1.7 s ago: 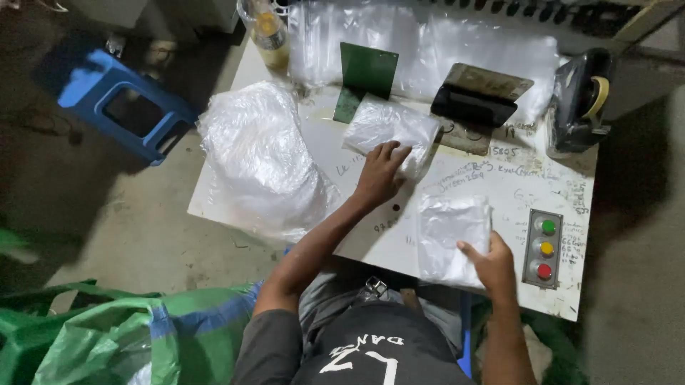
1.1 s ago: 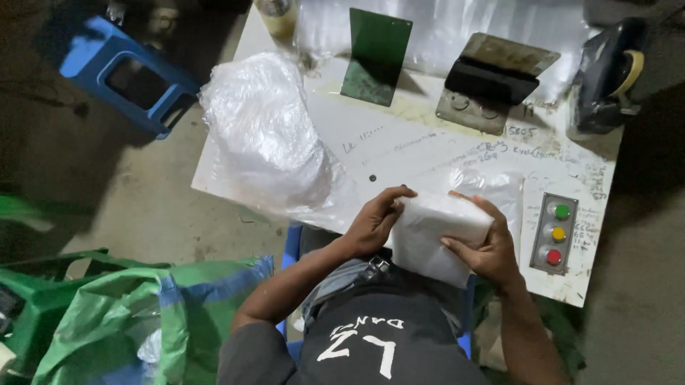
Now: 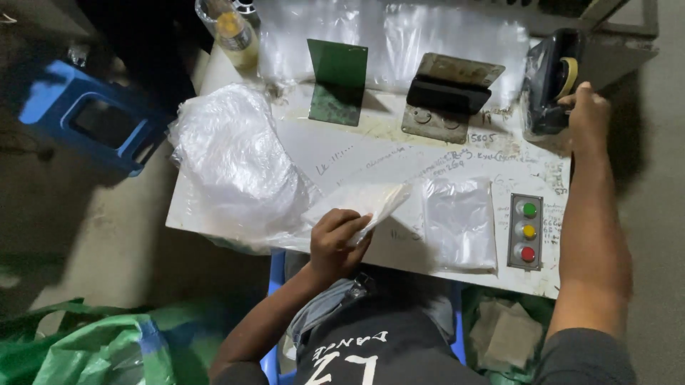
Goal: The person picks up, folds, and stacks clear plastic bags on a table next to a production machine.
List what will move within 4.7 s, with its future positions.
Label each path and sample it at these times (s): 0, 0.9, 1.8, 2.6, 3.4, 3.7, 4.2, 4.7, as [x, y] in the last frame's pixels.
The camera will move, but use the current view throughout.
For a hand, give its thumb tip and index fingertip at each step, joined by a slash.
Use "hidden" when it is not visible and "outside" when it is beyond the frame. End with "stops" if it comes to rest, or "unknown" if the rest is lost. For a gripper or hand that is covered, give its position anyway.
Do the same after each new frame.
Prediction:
folded packet of clear bags: [366, 209] [430, 237] outside hidden hidden hidden hidden hidden
stack of clear plastic bags: [316, 34] [316, 34] [316, 34] [316, 34] [316, 34] [316, 34] outside outside
stack of clear plastic bags: [455, 37] [455, 37] [455, 37] [455, 37] [455, 37] [455, 37] [467, 46] [492, 148]
left hand: [371, 229]/[369, 215] [416, 235]/[420, 231] [455, 224]/[454, 221] [385, 223]/[373, 231] [239, 69]/[259, 103] [249, 31]/[283, 72] [313, 63]/[302, 46] [287, 101]/[281, 105]
right hand: [586, 87]/[563, 105] [419, 247]/[432, 206] outside [589, 253]/[587, 248] [517, 107]/[517, 110] [502, 45]/[503, 67] [488, 71]/[495, 77] [498, 212]/[488, 190]

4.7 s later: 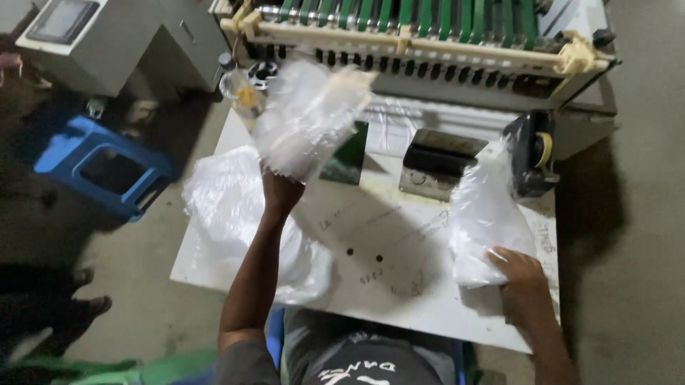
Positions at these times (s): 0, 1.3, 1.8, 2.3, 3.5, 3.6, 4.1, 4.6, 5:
stack of clear plastic bags: [308, 115] [380, 268] [369, 261] [369, 252] [404, 258] [396, 257] [419, 256] [413, 262] [413, 247]
stack of clear plastic bags: [487, 219] [474, 243] stops
single clear wrapper bag: hidden hidden hidden hidden [371, 246] [369, 236] [356, 250] [391, 245] [398, 230]
left hand: [299, 171]/[293, 173] [360, 264]/[365, 268] [361, 246]/[359, 234] [375, 254]/[366, 238] [339, 232]/[369, 241] [373, 273]/[355, 247] [343, 263]/[344, 266] [366, 255]/[368, 261] [375, 253]/[379, 247]
right hand: [497, 276]/[485, 254] [411, 298]/[399, 280] [376, 286]/[373, 255] [388, 280]/[387, 263] [418, 277]/[419, 264] [413, 281]/[409, 264] [439, 264]/[442, 242] [426, 266]/[429, 248] [433, 251]/[434, 246]

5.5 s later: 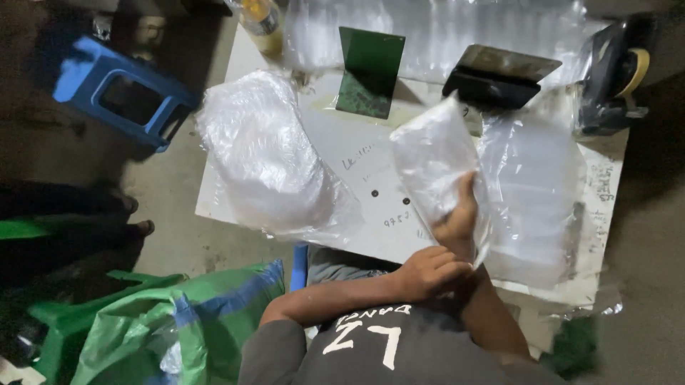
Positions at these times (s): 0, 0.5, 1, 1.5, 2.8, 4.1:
stack of clear plastic bags: [437, 166] [394, 186] [399, 167] [412, 181] [412, 181] hidden
stack of clear plastic bags: [530, 198] [530, 198] [530, 198] [528, 202] [406, 296] [403, 182]
single clear wrapper bag: [439, 171] [398, 185] [403, 166] [426, 181] [426, 181] hidden
left hand: [468, 284]/[469, 267] [401, 189]/[391, 159] [386, 172]/[377, 147] [499, 217]/[460, 214] [388, 230]/[386, 218] [402, 193]/[389, 161]
right hand: [471, 162]/[440, 159] [441, 175]/[435, 162] [386, 178]/[413, 146] [599, 188]/[595, 188] [411, 297]/[381, 284] [360, 216]/[349, 185]

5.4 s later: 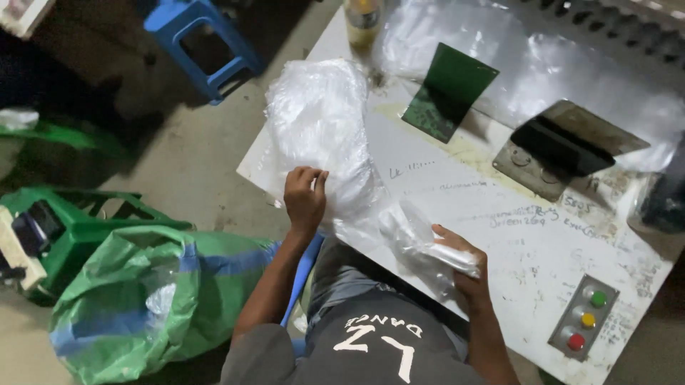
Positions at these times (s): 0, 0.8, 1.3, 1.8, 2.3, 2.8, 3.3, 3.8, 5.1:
stack of clear plastic bags: [430, 246] [495, 268] [469, 255] [497, 259] [463, 232] [452, 234] [477, 238] [473, 235] [437, 286]
single clear wrapper bag: hidden [494, 230] [469, 238] [501, 232] [467, 233] [459, 239] [491, 241] [479, 235] [437, 286]
left hand: [324, 171]/[321, 177] [445, 229]/[439, 218] [455, 242]/[440, 236] [454, 230]/[473, 225] [497, 275]/[502, 271] [506, 315]/[513, 302] [426, 222]/[446, 202] [449, 248]/[456, 220] [450, 261]/[443, 259]
right hand: [433, 275]/[431, 246] [493, 297]/[503, 274] [471, 268]/[488, 255] [494, 261]/[497, 247] [492, 255]/[483, 252] [541, 247]/[549, 242] [411, 215]/[442, 198] [492, 229]/[521, 213] [461, 270]/[465, 278]

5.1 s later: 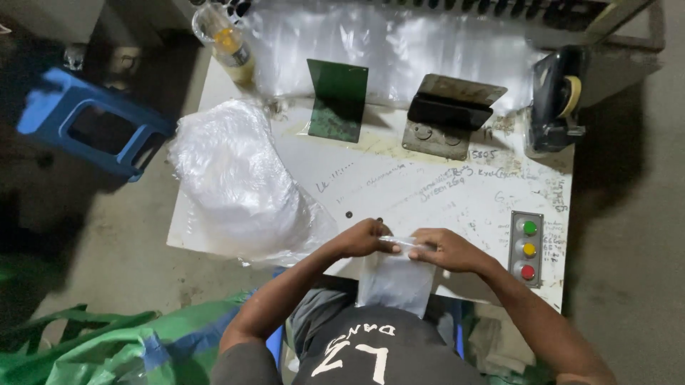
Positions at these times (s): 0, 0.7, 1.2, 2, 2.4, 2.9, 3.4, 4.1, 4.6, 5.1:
stack of clear plastic bags: [396, 276] [367, 210] [379, 208] [552, 274] [587, 354] hidden hidden hidden hidden hidden
single clear wrapper bag: [396, 276] [367, 210] [379, 208] [552, 274] [587, 354] hidden hidden hidden hidden hidden
stack of clear plastic bags: [460, 53] [460, 53] [460, 53] [460, 53] [460, 53] [460, 53] [460, 53] [460, 53] [460, 53] [447, 64]
left hand: [398, 249]/[393, 249] [378, 228]/[374, 219] [411, 232]/[413, 231] [422, 245]/[421, 239] [426, 252]/[422, 250] [406, 267]/[392, 275] [351, 212]/[351, 211] [329, 179]/[321, 167] [243, 68]/[266, 77] [301, 30]/[290, 59]
right hand: [409, 253]/[417, 258] [581, 128]/[579, 138] [417, 220]/[424, 231] [551, 270]/[569, 278] [555, 363]/[583, 366] [624, 303]/[615, 303] [408, 210]/[415, 213] [536, 135]/[537, 150] [534, 82]/[528, 92] [468, 84]/[488, 78]

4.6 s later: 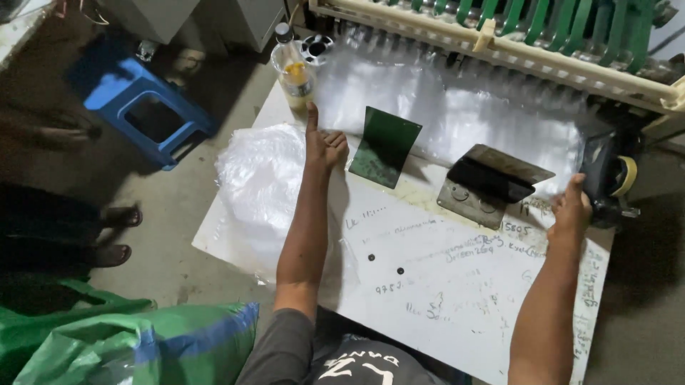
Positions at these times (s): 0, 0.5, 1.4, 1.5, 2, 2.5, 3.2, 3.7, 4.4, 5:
stack of clear plastic bags: [380, 96] [380, 92] [424, 267] [423, 285] [413, 294] [418, 298] [413, 259] [412, 273] [424, 301] [438, 310]
stack of clear plastic bags: [512, 134] [497, 136] [534, 273] stops
single clear wrapper bag: hidden hidden hidden hidden hidden hidden hidden hidden [291, 242] [438, 264]
left hand: [311, 105]/[326, 114] [367, 79]/[348, 100] [402, 256]/[404, 234] [404, 258]/[407, 244] [409, 272]/[399, 274] [392, 295]/[394, 291] [383, 231]/[365, 215] [404, 270]/[399, 261] [328, 251]/[327, 249] [398, 280]/[397, 266]
right hand: [582, 174]/[572, 179] [513, 159]/[533, 156] [471, 316]/[474, 274] [486, 290]/[466, 268] [445, 274]/[438, 273] [431, 322]/[419, 299] [420, 290]/[419, 260] [413, 296]/[417, 278] [441, 305]/[439, 290] [445, 338]/[443, 314]

